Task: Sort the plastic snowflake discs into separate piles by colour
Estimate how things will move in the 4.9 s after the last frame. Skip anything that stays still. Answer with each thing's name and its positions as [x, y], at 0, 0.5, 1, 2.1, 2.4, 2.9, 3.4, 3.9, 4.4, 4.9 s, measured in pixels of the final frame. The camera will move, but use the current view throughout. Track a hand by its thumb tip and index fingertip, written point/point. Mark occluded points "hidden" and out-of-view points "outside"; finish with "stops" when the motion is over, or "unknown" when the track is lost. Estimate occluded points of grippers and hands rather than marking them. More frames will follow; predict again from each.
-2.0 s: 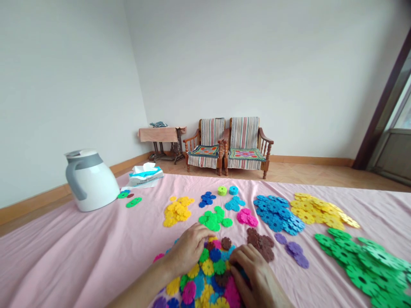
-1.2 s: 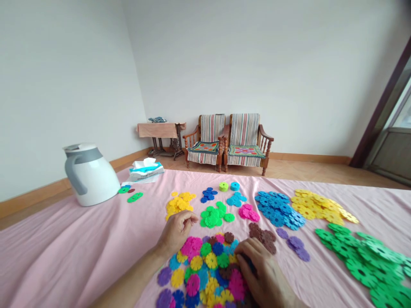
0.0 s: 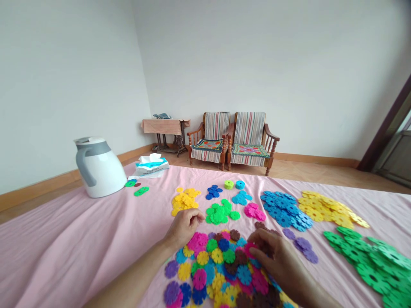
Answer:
pink snowflake disc: [249, 249] [258, 212] [257, 212] hidden hidden hidden hidden hidden hidden hidden
pink snowflake disc: hidden hidden hidden outside outside outside outside [250, 252] [258, 215] [258, 217]
left hand: [196, 220]/[205, 223] [196, 220]/[205, 223] [195, 220]/[205, 223] [195, 221]/[206, 223] [196, 221]/[206, 223] [194, 219]/[204, 219] [182, 219]/[190, 217] stops
right hand: [250, 248]/[251, 254] [260, 209]/[260, 211] [263, 207]/[258, 203] [262, 224]/[260, 227] [268, 211]/[265, 213] outside outside [247, 252]/[247, 253] [258, 217]/[260, 218] [260, 265]/[256, 260]

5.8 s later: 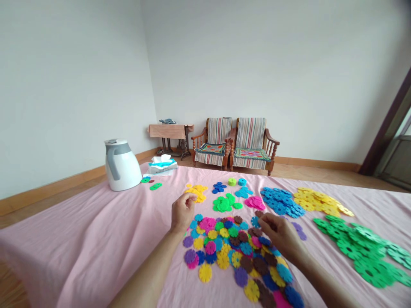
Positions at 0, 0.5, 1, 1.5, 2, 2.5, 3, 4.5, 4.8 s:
light blue snowflake disc: [256, 222] [289, 208] [256, 204] [247, 190] [247, 191] hidden hidden hidden hidden
yellow snowflake disc: hidden hidden hidden hidden hidden hidden [255, 242] [252, 245] [239, 233]
left hand: [190, 201]/[196, 199] [186, 196]/[188, 194] [192, 200]/[195, 199] [193, 201]/[197, 200] [194, 201]/[198, 201] [194, 202]/[198, 201] [196, 202]/[199, 201] [204, 208]/[210, 208] [233, 230]/[232, 227]
right hand: [258, 221]/[263, 232] [289, 205]/[287, 209] [260, 203]/[262, 207] [247, 185]/[249, 182] [276, 248]/[269, 240] [270, 247]/[261, 241] [264, 240]/[261, 240] [258, 248]/[255, 243] [246, 235]/[247, 233]

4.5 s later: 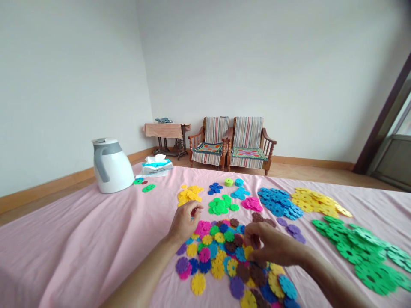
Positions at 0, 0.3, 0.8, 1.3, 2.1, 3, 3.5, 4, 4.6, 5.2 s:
yellow snowflake disc: [249, 252] [235, 239] [179, 202] [183, 200] hidden hidden hidden hidden hidden hidden
yellow snowflake disc: hidden hidden hidden hidden hidden hidden hidden hidden [219, 264] [202, 223]
left hand: [198, 211]/[205, 211] [229, 236]/[228, 233] [187, 202]/[188, 205] [184, 201]/[186, 200] [196, 220]/[200, 220] [219, 272]/[224, 256] [224, 305]/outside outside [222, 278]/[225, 263] [200, 218]/[200, 225]
right hand: [256, 255]/[252, 249] [242, 241]/[244, 239] [262, 231]/[263, 237] [264, 233]/[266, 239] stops

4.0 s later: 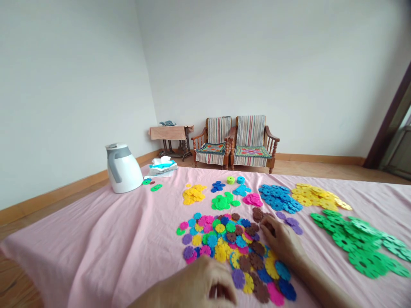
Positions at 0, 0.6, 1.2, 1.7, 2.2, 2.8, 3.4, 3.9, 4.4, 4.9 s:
yellow snowflake disc: hidden [221, 252] [204, 217] [192, 192] hidden hidden hidden hidden hidden hidden
yellow snowflake disc: hidden hidden [219, 228] [219, 228] [219, 228] [224, 232] [223, 228] [192, 196] [190, 191] hidden
left hand: outside [223, 263]/[226, 251] [202, 212]/[203, 218] [189, 192]/[190, 194] [222, 223]/[223, 226] [222, 242]/[230, 234] [221, 230]/[221, 231] [195, 197]/[196, 198] [190, 192]/[191, 192] [232, 261]/[238, 248]

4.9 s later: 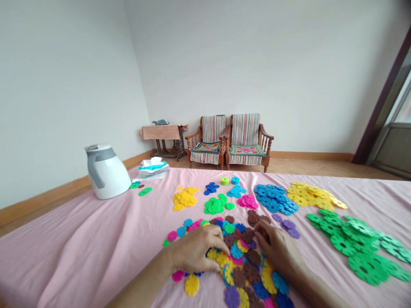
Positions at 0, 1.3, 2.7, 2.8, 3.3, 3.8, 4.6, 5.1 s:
yellow snowflake disc: [222, 258] [184, 202] hidden hidden hidden hidden hidden hidden
light blue snowflake disc: hidden hidden [237, 232] [233, 234] [246, 206] [238, 191] hidden hidden
left hand: [225, 275]/[233, 259] [187, 204]/[185, 203] [223, 229]/[223, 228] [230, 235]/[229, 235] [191, 200]/[191, 200] stops
right hand: [259, 233]/[257, 237] [257, 233]/[257, 237] [241, 233]/[239, 232] [236, 237]/[234, 236] [248, 208]/[248, 210] [239, 190]/[241, 187] [252, 247]/[255, 246] [253, 237]/[257, 240]

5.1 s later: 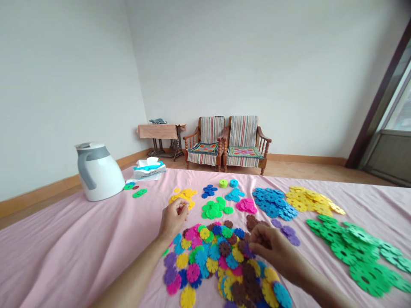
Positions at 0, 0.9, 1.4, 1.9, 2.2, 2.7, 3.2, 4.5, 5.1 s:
purple snowflake disc: [245, 248] [305, 242] stops
brown snowflake disc: hidden [244, 247] [246, 248] [264, 228] [270, 236] hidden hidden hidden hidden
pink snowflake disc: hidden hidden hidden [249, 253] [249, 253] [249, 251] [248, 250] [248, 204] hidden
green snowflake disc: hidden hidden hidden hidden hidden hidden hidden [229, 211] [221, 207]
left hand: [188, 206]/[188, 207] [190, 208]/[190, 208] [190, 208]/[191, 208] [191, 209]/[192, 209] [191, 210]/[192, 209] [191, 210]/[192, 209] [191, 210]/[192, 209] [192, 211]/[194, 211] [196, 216]/[200, 216]
right hand: [254, 245]/[258, 249] [253, 246]/[250, 247] [249, 256]/[246, 250] [264, 225]/[266, 234] [267, 228]/[265, 233] [256, 258]/[252, 254] [254, 255]/[250, 251] [227, 212]/[228, 207] [219, 209]/[221, 205]

